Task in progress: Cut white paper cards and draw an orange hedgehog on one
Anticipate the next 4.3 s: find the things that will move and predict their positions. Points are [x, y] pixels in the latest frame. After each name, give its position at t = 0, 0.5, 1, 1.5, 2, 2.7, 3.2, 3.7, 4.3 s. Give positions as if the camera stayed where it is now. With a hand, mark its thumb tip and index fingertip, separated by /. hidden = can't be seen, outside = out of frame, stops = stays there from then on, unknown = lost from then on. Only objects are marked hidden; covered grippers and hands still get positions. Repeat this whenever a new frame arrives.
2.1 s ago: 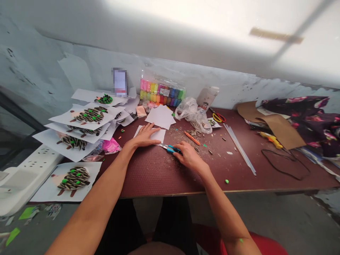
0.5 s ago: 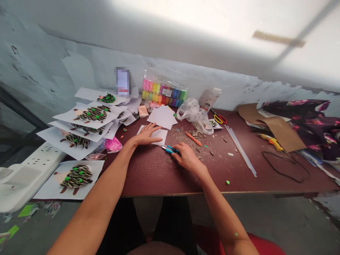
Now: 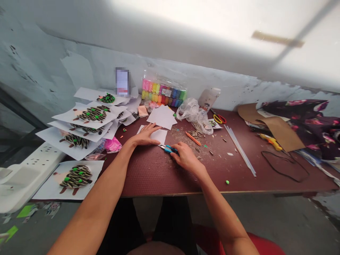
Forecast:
blue utility knife: [172, 150] [171, 150] [171, 150] [171, 149] [174, 149] [179, 141] [186, 146] stops
right hand: [171, 153]/[170, 150] [171, 153]/[170, 151] [170, 152]/[169, 150] [169, 152]/[168, 150] [172, 151]/[171, 149] [180, 143]/[179, 140] [155, 147]/[156, 143] [162, 145]/[163, 145] [157, 146]/[158, 144]

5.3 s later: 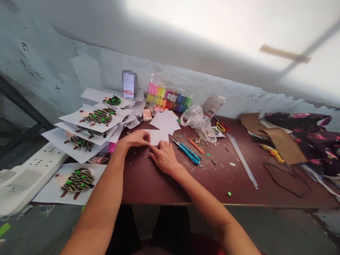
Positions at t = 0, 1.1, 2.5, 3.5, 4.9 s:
blue utility knife: [189, 153] [189, 153] [182, 143] [176, 139] [181, 146]
left hand: [148, 144]/[148, 144] [144, 142]/[147, 140] [166, 141]/[168, 141] [177, 151]/[172, 150] [161, 143]/[162, 144]
right hand: [149, 153]/[150, 147] [142, 154]/[146, 149] [177, 138]/[181, 139] [175, 136]/[174, 138] [180, 149]/[181, 147]

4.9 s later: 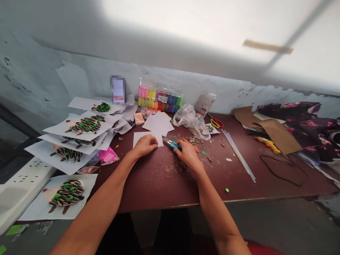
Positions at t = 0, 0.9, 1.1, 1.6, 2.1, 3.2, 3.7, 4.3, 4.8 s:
blue utility knife: [175, 146] [174, 149] [173, 150] [173, 150] [171, 150] stops
right hand: [175, 149]/[176, 147] [175, 152]/[173, 147] [174, 153]/[172, 148] [174, 153]/[172, 148] [171, 153]/[169, 149] [170, 154]/[168, 150] stops

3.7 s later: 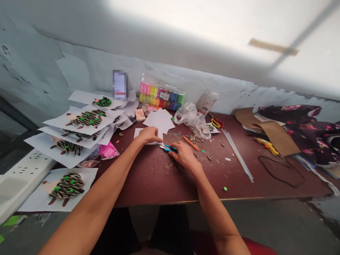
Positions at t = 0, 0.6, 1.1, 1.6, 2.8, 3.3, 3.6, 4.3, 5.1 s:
left hand: [161, 141]/[156, 138] [161, 140]/[156, 137] [160, 141]/[156, 138] [159, 140]/[156, 138] [153, 140]/[153, 141] [156, 140]/[156, 143] [156, 141]/[157, 140] [154, 138]/[163, 140] [154, 138]/[163, 140]
right hand: [169, 152]/[169, 147] [168, 152]/[168, 148] [169, 152]/[168, 149] [169, 152]/[168, 148] [174, 146]/[174, 143] [172, 148]/[172, 144] [170, 149]/[171, 145] stops

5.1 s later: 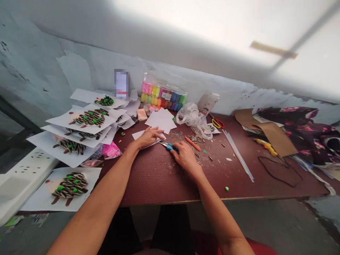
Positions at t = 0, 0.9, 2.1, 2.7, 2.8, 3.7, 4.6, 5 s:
blue utility knife: [172, 148] [169, 150] [164, 151] [162, 152] [161, 152] [158, 154] [182, 146] [193, 154]
left hand: [156, 138]/[165, 140] [156, 138]/[165, 140] [155, 138]/[164, 139] [155, 137]/[164, 139] [155, 138]/[164, 139] [155, 137]/[164, 139] [154, 138]/[164, 133] [159, 130]/[163, 127]
right hand: [171, 150]/[171, 147] [167, 151]/[167, 148] [163, 153]/[164, 151] [160, 155]/[161, 152] [160, 155]/[161, 152] [158, 157]/[158, 152] [183, 149]/[184, 147] [166, 143]/[163, 143]

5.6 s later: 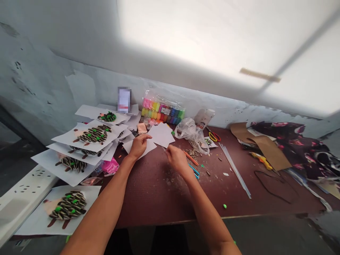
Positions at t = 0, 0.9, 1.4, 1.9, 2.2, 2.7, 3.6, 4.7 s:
blue utility knife: [192, 170] [192, 170] [184, 160] [194, 166] stops
white paper card: [140, 148] [146, 162] [146, 161] [148, 160] [150, 160] stops
orange pen: [191, 159] [191, 159] [191, 159] [191, 159] [191, 159] [190, 155] [159, 151] [159, 151]
left hand: [145, 140]/[152, 138] [149, 140]/[153, 139] [153, 147]/[156, 139] [148, 137]/[154, 135] [150, 161]/[151, 151] [148, 154]/[151, 150] [137, 158]/[142, 152] [145, 160]/[147, 152]
right hand: [167, 151]/[165, 153] [164, 150]/[161, 150] [184, 162]/[183, 156] [158, 151]/[158, 149] [172, 145]/[170, 144] [185, 152]/[188, 155] [158, 153]/[153, 149] [156, 146]/[153, 147]

